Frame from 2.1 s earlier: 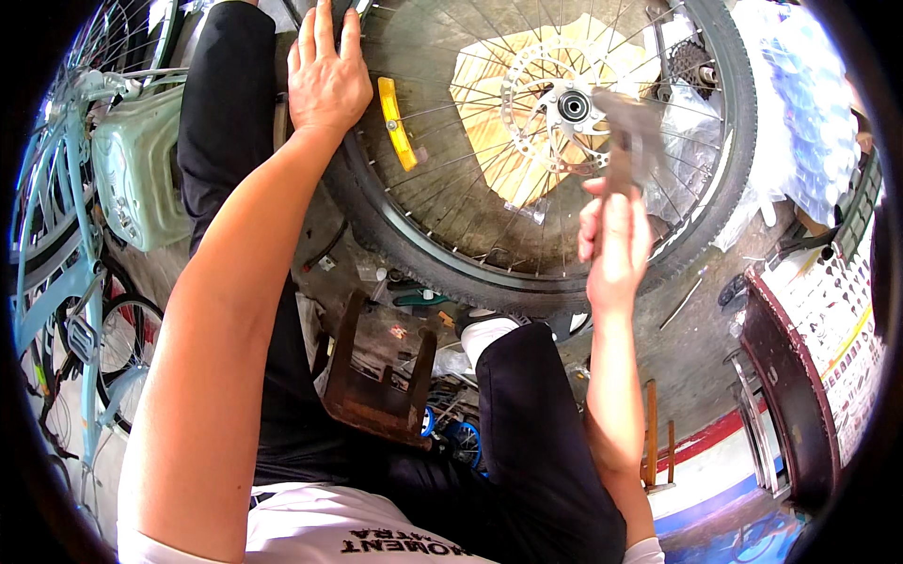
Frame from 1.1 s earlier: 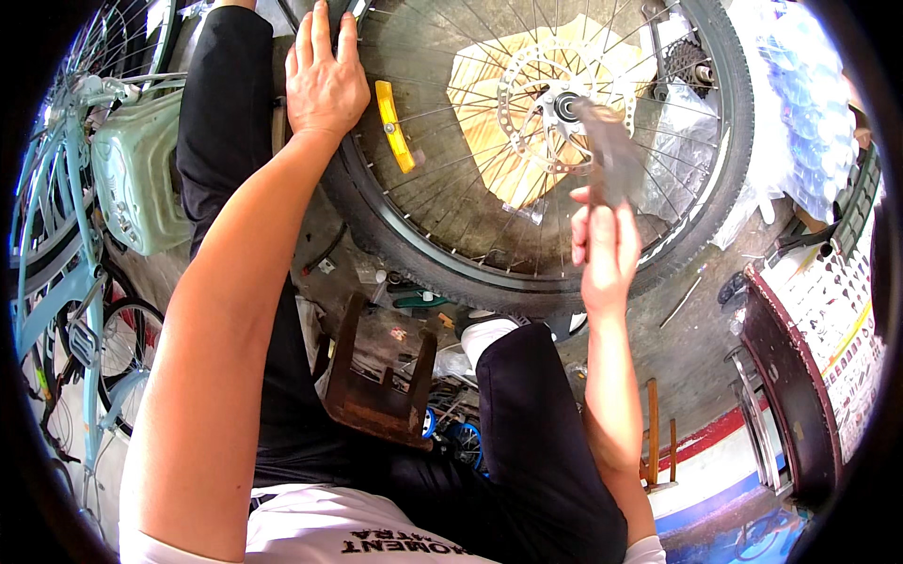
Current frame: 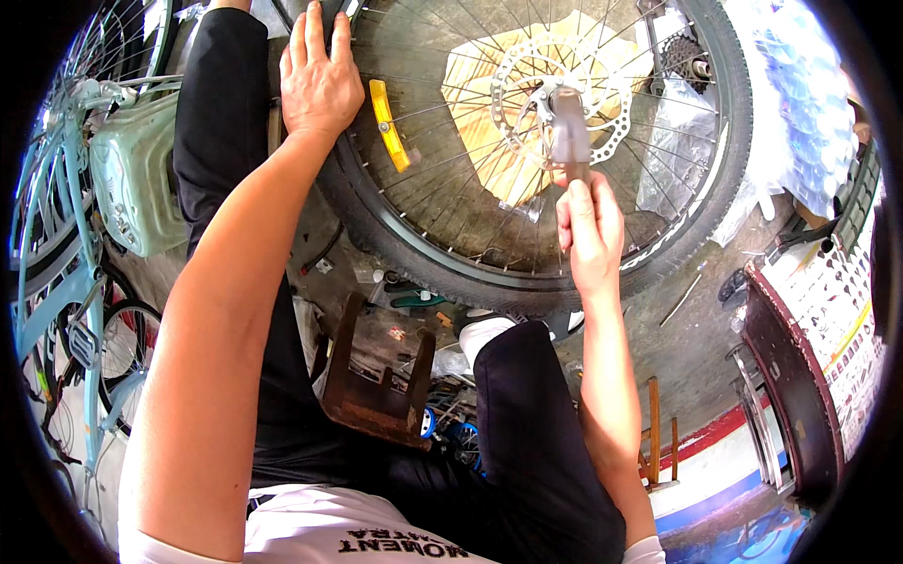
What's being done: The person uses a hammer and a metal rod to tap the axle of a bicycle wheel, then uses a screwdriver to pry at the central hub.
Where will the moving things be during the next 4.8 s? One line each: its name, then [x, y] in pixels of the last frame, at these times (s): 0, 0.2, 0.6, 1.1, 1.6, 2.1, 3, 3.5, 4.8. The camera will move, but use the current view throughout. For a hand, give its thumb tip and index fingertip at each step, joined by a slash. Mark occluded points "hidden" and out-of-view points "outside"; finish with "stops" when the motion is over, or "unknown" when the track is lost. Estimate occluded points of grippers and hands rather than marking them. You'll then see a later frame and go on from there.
claw hammer with wooden handle: [574, 155] [597, 163] [581, 151] [586, 163] [601, 161] [599, 165] [578, 156] [585, 159] [631, 178]
right hand: [577, 180]/[558, 181] [592, 197]/[570, 192] [586, 185]/[560, 187] [586, 197]/[567, 202] [602, 191]/[575, 201] [593, 196]/[570, 201] [581, 186]/[565, 197] [590, 188]/[568, 197] [628, 216]/[594, 209]

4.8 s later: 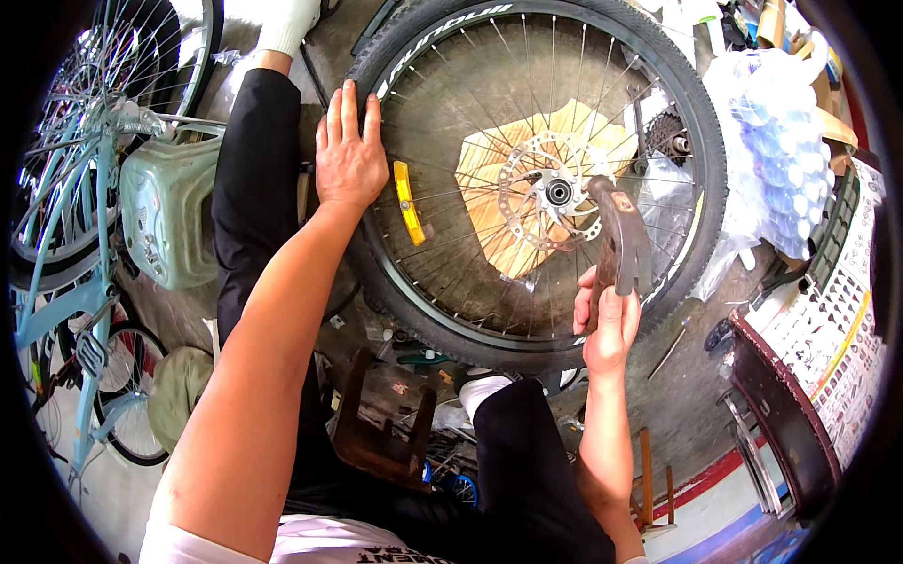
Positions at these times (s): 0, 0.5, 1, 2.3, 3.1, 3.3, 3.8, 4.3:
claw hammer with wooden handle: [614, 254] [621, 252] [599, 250] [564, 226] [512, 234] [496, 205] [486, 179] [489, 185]
right hand: [610, 287]/[583, 281] [619, 283]/[583, 276] [594, 280]/[571, 278] [564, 254]/[542, 266] [507, 266]/[515, 255] [488, 268]/[510, 236] [577, 249]/[585, 244] [564, 245]/[569, 247]

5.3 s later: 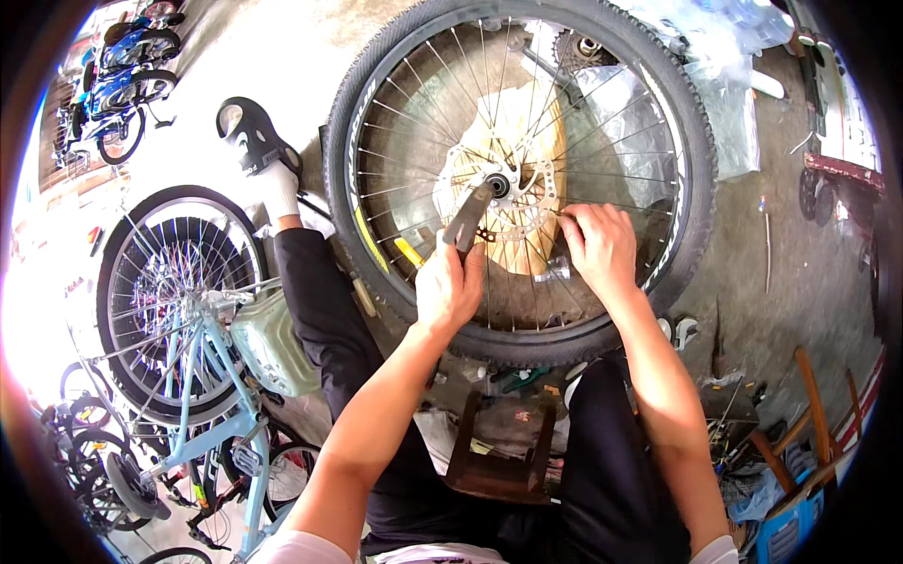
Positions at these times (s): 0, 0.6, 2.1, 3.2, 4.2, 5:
claw hammer with wooden handle: [464, 227] [471, 219] [467, 206] [456, 209] [458, 224] [464, 216]
left hand: [481, 247]/[458, 225] [483, 244]/[461, 225] [483, 229]/[459, 221] [472, 230]/[447, 221] [474, 243]/[455, 224] [483, 242]/[459, 223]

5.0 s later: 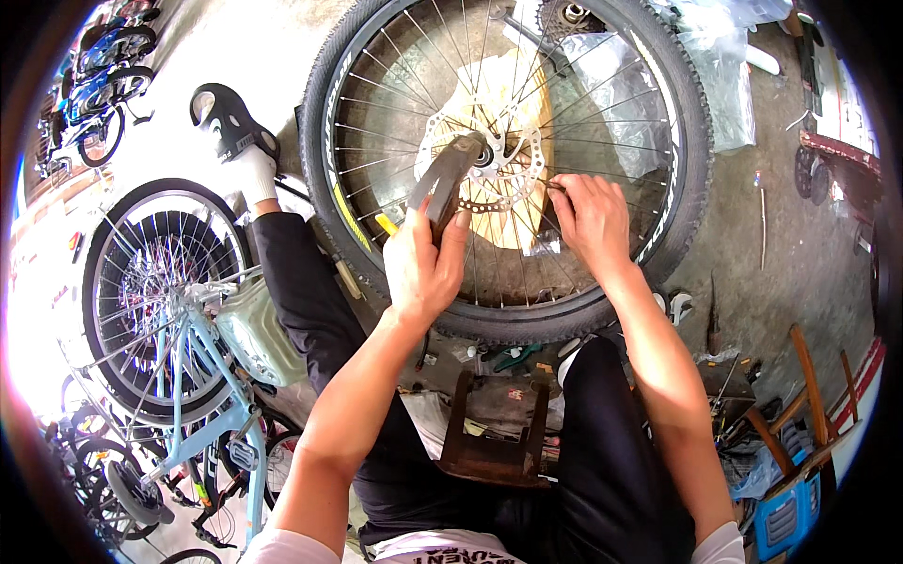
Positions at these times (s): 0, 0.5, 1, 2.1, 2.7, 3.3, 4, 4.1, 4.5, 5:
claw hammer with wooden handle: [443, 190] [456, 185] [448, 176] [445, 172] [437, 184] [449, 181] stops
left hand: [464, 217]/[438, 198] [475, 210]/[447, 201] [468, 201]/[440, 207] [466, 194]/[440, 192] [457, 200]/[434, 201] [461, 204]/[436, 208] [474, 199]/[447, 198] [470, 201]/[444, 200] stops

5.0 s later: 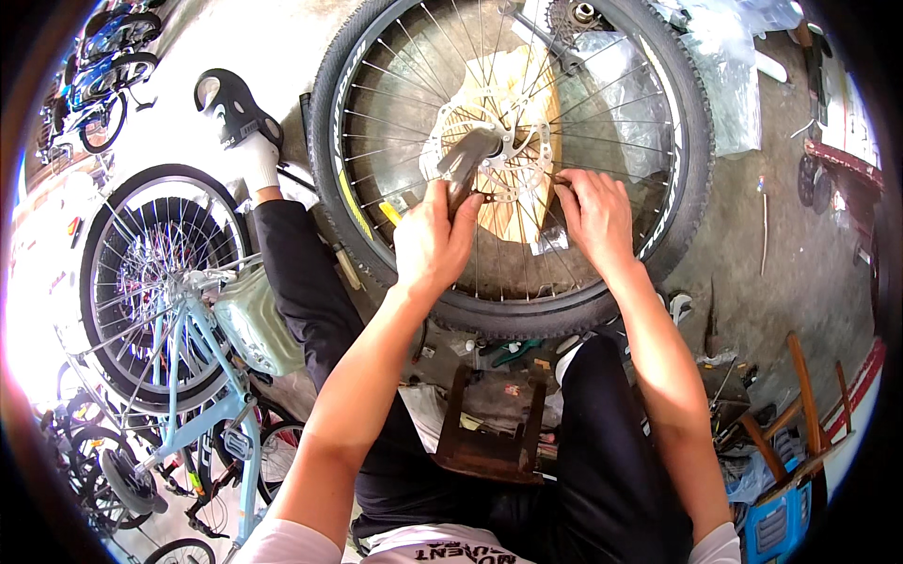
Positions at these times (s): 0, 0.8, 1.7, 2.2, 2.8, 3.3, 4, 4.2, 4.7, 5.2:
claw hammer with wooden handle: [463, 171] [458, 164] [455, 171] [458, 175] [444, 179] [443, 175] [467, 175] [465, 167] [464, 175] [456, 176]

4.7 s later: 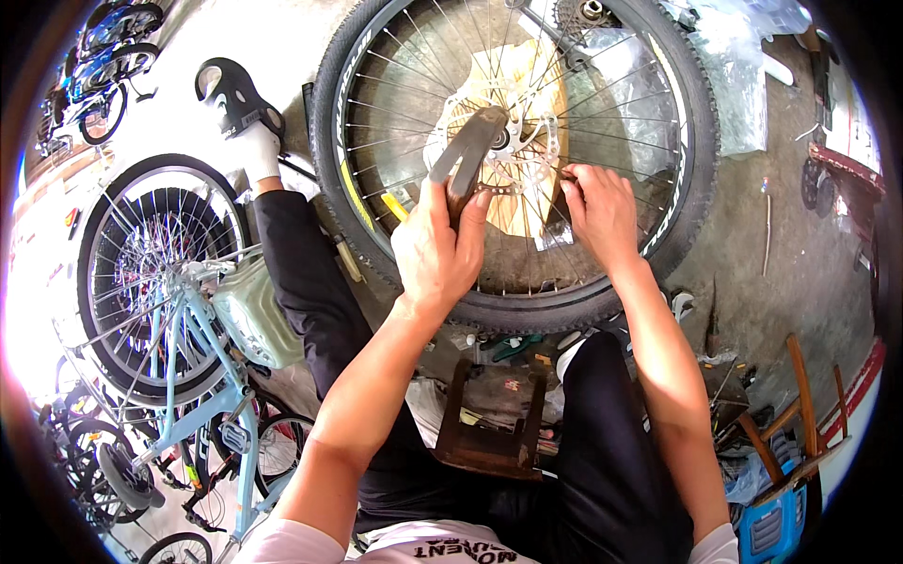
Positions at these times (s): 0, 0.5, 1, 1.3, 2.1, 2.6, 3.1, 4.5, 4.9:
claw hammer with wooden handle: [466, 166] [458, 168] [448, 167] [469, 170] [470, 165] [466, 160] [460, 157] [443, 169] [460, 169]
left hand: [486, 192]/[458, 190] [481, 196]/[453, 183] [473, 201]/[451, 195] [483, 197]/[454, 203] [487, 190]/[456, 184] [486, 188]/[457, 182] [480, 186]/[456, 182] [463, 201]/[439, 191] [475, 200]/[451, 197]

